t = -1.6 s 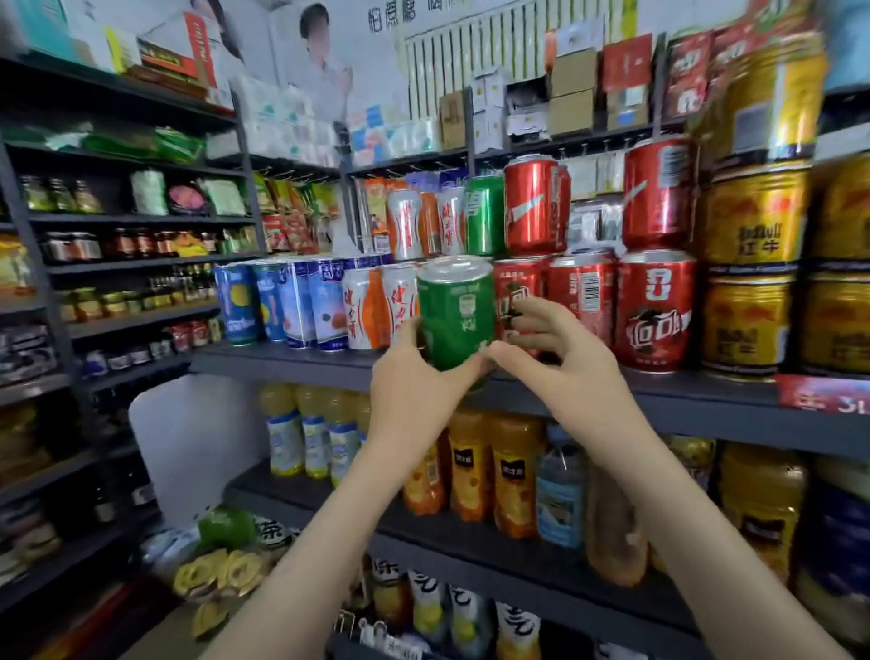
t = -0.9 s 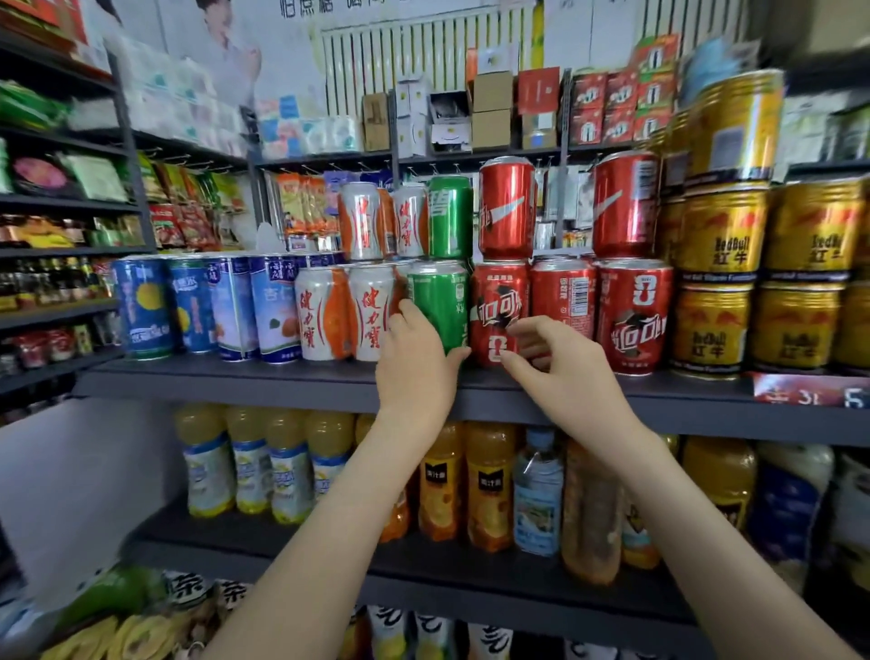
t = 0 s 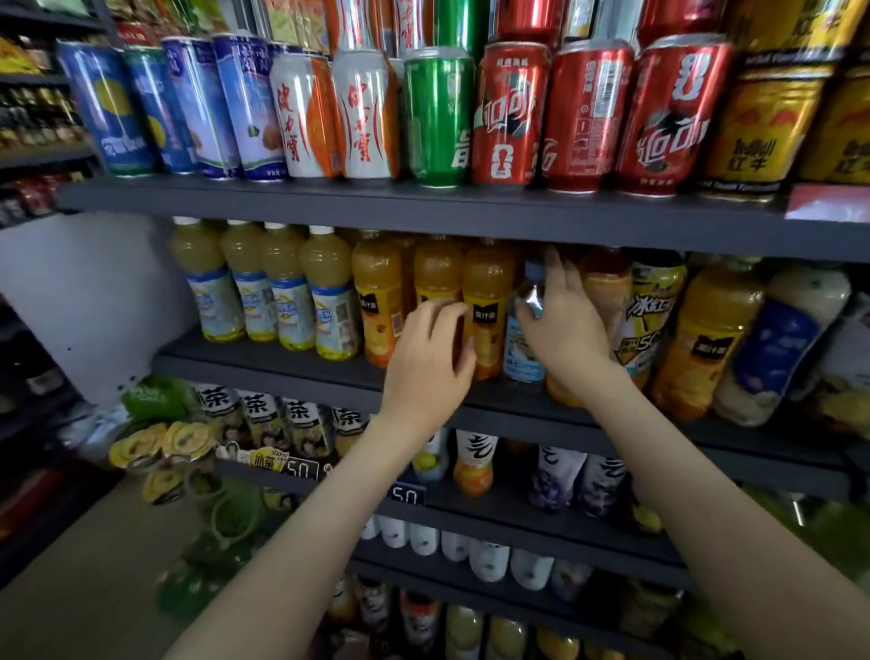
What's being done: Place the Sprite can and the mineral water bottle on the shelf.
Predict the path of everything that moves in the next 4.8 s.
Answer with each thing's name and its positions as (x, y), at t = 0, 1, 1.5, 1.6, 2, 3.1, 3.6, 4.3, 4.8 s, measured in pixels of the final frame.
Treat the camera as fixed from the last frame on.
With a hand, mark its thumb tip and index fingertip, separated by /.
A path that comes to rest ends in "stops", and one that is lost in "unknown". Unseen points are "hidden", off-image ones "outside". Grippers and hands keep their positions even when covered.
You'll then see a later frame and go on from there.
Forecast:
mineral water bottle with light blue label: (525, 329) (577, 380) outside outside outside hidden hidden hidden hidden
left hand: (467, 335)/(462, 308) (604, 402)/(581, 347) outside outside outside unknown
right hand: (520, 291)/(554, 239) (585, 338)/(611, 290) outside outside outside unknown

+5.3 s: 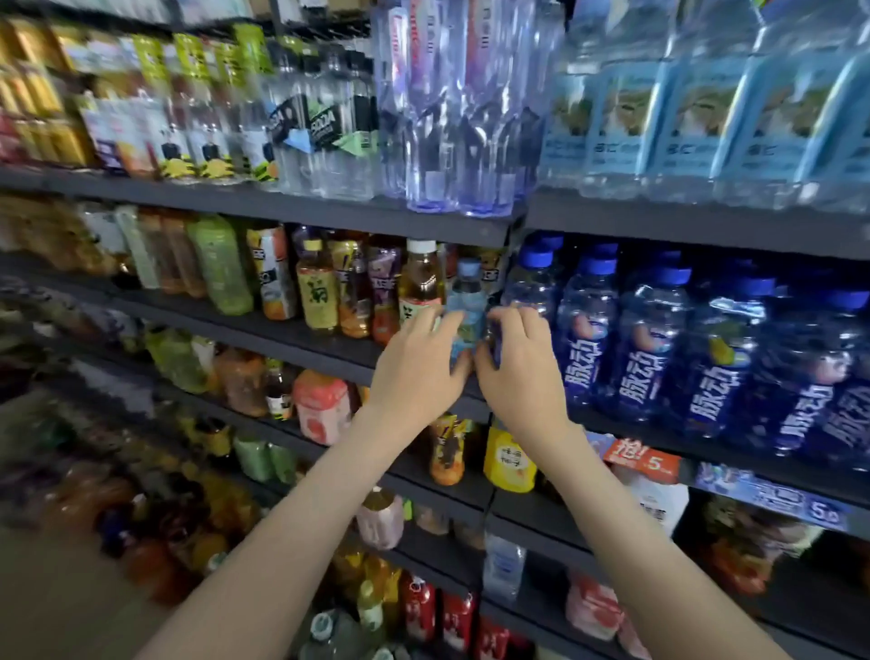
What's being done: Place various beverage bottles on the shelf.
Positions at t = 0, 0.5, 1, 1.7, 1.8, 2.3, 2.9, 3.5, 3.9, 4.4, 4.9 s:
dark sparkling drink bottle with white label: (106, 240) (106, 240) (106, 240) (114, 237) (113, 237) (63, 303) (140, 338) (155, 335) (126, 329) stops
left hand: (466, 348)/(460, 310) (96, 344)/(97, 316) outside (32, 267)/(46, 256) (29, 266)/(44, 254) (49, 322)/(63, 310) (100, 355)/(104, 327) (120, 359)/(116, 322) (88, 349)/(87, 311) (7, 256)/(11, 242) (35, 247)/(41, 228)
right hand: (487, 348)/(492, 321) (162, 310)/(177, 290) (48, 283)/(72, 264) (95, 248)/(129, 249) (97, 248)/(122, 250) (42, 309)/(73, 308) (121, 344)/(142, 344) (136, 357)/(153, 345) (97, 338)/(115, 326) (28, 261)/(45, 252) (36, 245)/(58, 236)

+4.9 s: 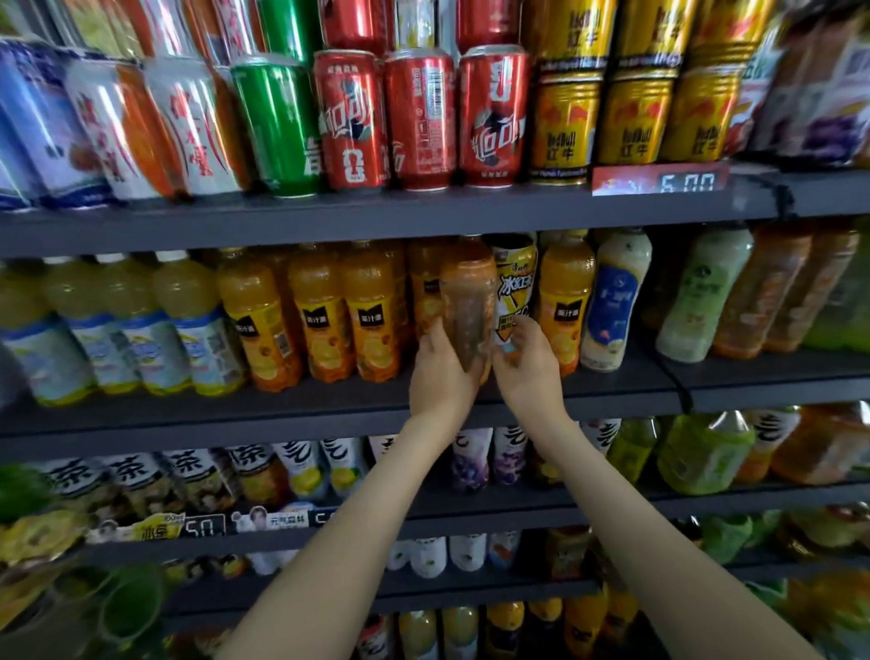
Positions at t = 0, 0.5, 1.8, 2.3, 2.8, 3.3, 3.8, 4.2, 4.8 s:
amber tea bottle with white cap: (469, 302) (440, 311) (429, 315) (462, 308) (463, 325) (463, 325) hidden hidden hidden
iced tea bottle with yellow and white label: (514, 288) (510, 300) (500, 300) (582, 321) (750, 369) outside outside outside outside
left hand: (482, 348)/(438, 310) (472, 346)/(434, 330) (461, 351)/(430, 329) (481, 344)/(443, 323) (714, 431)/(675, 366) outside outside outside outside
right hand: (493, 343)/(516, 314) (504, 350)/(532, 312) (486, 339)/(524, 310) (550, 362)/(583, 325) (705, 411)/(719, 381) outside outside outside outside

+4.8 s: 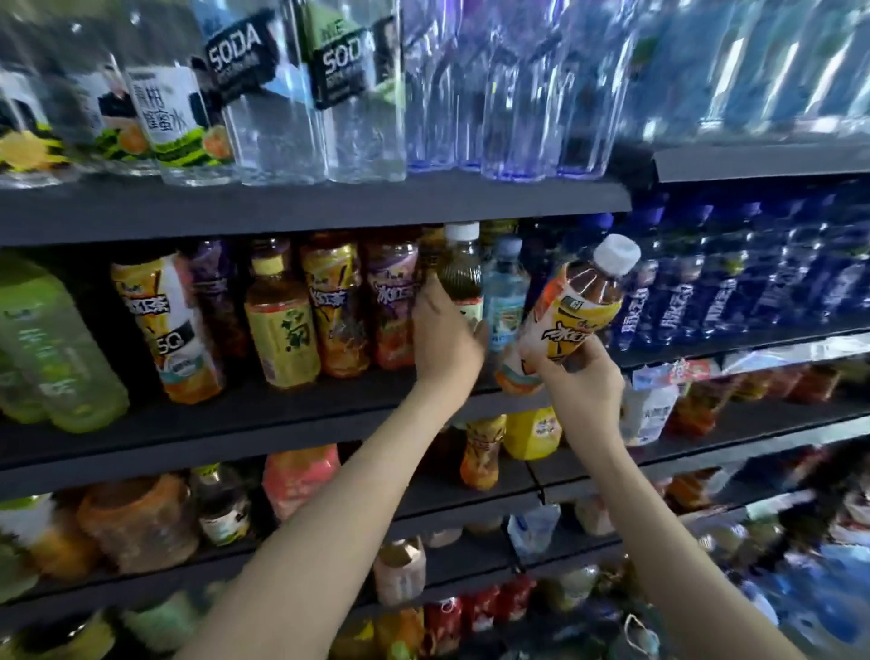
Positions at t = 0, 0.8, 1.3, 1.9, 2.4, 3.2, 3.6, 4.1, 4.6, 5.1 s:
iced tea bottle with yellow and white label: (567, 318) (456, 291) (451, 298) stops
jasmine tea bottle with pale green label: (461, 288) (345, 312) (375, 345) (409, 402) (503, 391) outside (852, 413) (763, 384) (754, 376) (806, 381)
iced tea bottle with purple label: hidden hidden hidden hidden hidden (795, 403) (759, 397) (714, 387) (714, 388) (721, 400)
left hand: (484, 316)/(427, 270) (390, 338)/(332, 309) (410, 358)/(361, 324) (433, 431)/(397, 376) (506, 435)/(468, 362) (773, 482)/(745, 449) (756, 432)/(723, 402) (715, 415)/(684, 398) (717, 409)/(687, 391) (762, 454)/(726, 438)
right hand: (528, 346)/(543, 343) (438, 317)/(467, 311) (410, 337)/(437, 298) (416, 391)/(409, 382) (469, 401)/(509, 383) (847, 465)/outside (821, 420)/(846, 410) (741, 384)/(757, 375) (734, 397)/(758, 372) (776, 445)/(762, 430)

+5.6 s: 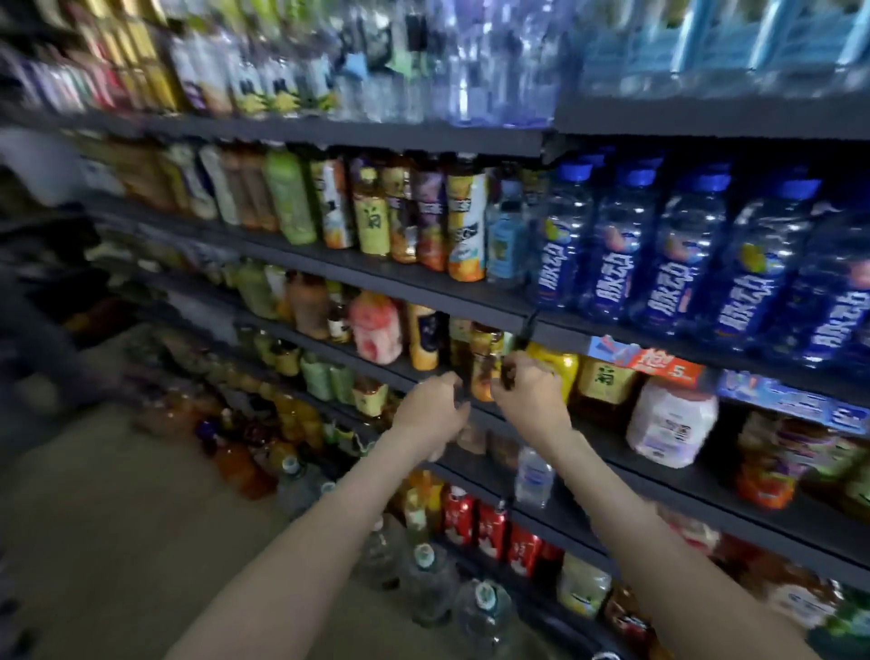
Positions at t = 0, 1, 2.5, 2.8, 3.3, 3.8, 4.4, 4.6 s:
orange juice bottle with yellow cap: hidden (124, 163) (148, 173) (105, 170) (103, 173) (105, 177) (125, 172) (135, 172)
milk tea bottle with blue label: hidden (144, 165) (177, 178) (167, 177) stops
left hand: (467, 394)/(459, 380) (138, 236)/(138, 231) (161, 186)/(159, 176) (122, 185)/(117, 175) (111, 186)/(112, 177) (103, 190)/(109, 172) (108, 191)/(114, 175) (113, 187)/(116, 171)
right hand: (495, 378)/(506, 368) (160, 224)/(171, 213) (176, 190)/(192, 185) (162, 187)/(181, 185) (168, 184)/(193, 179) (94, 192)/(112, 182) (109, 174)/(127, 172) (117, 172)/(138, 172)

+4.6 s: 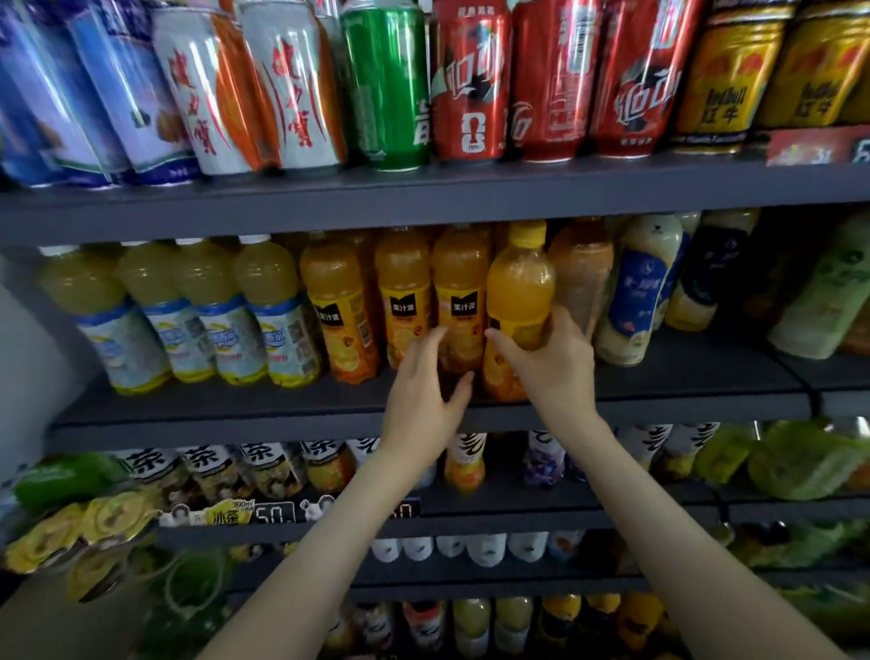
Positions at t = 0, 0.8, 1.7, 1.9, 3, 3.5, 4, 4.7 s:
amber tea bottle with white cap: (582, 279) (582, 279) (603, 288) (633, 294) outside outside outside (859, 281)
pale green milk tea bottle: (829, 288) (829, 288) (829, 288) (829, 288) (840, 266) (859, 304) (784, 316) (759, 322)
left hand: (471, 370)/(448, 323) (477, 362)/(447, 298) (553, 359)/(538, 304) (581, 368)/(553, 306) outside/(795, 266) outside/(824, 304) (834, 352)/(769, 320) (804, 356)/(747, 325)
right hand: (490, 327)/(532, 308) (507, 353)/(551, 302) (555, 326)/(607, 295) (574, 344)/(613, 309) outside outside (826, 310)/outside (794, 331)/(782, 304)

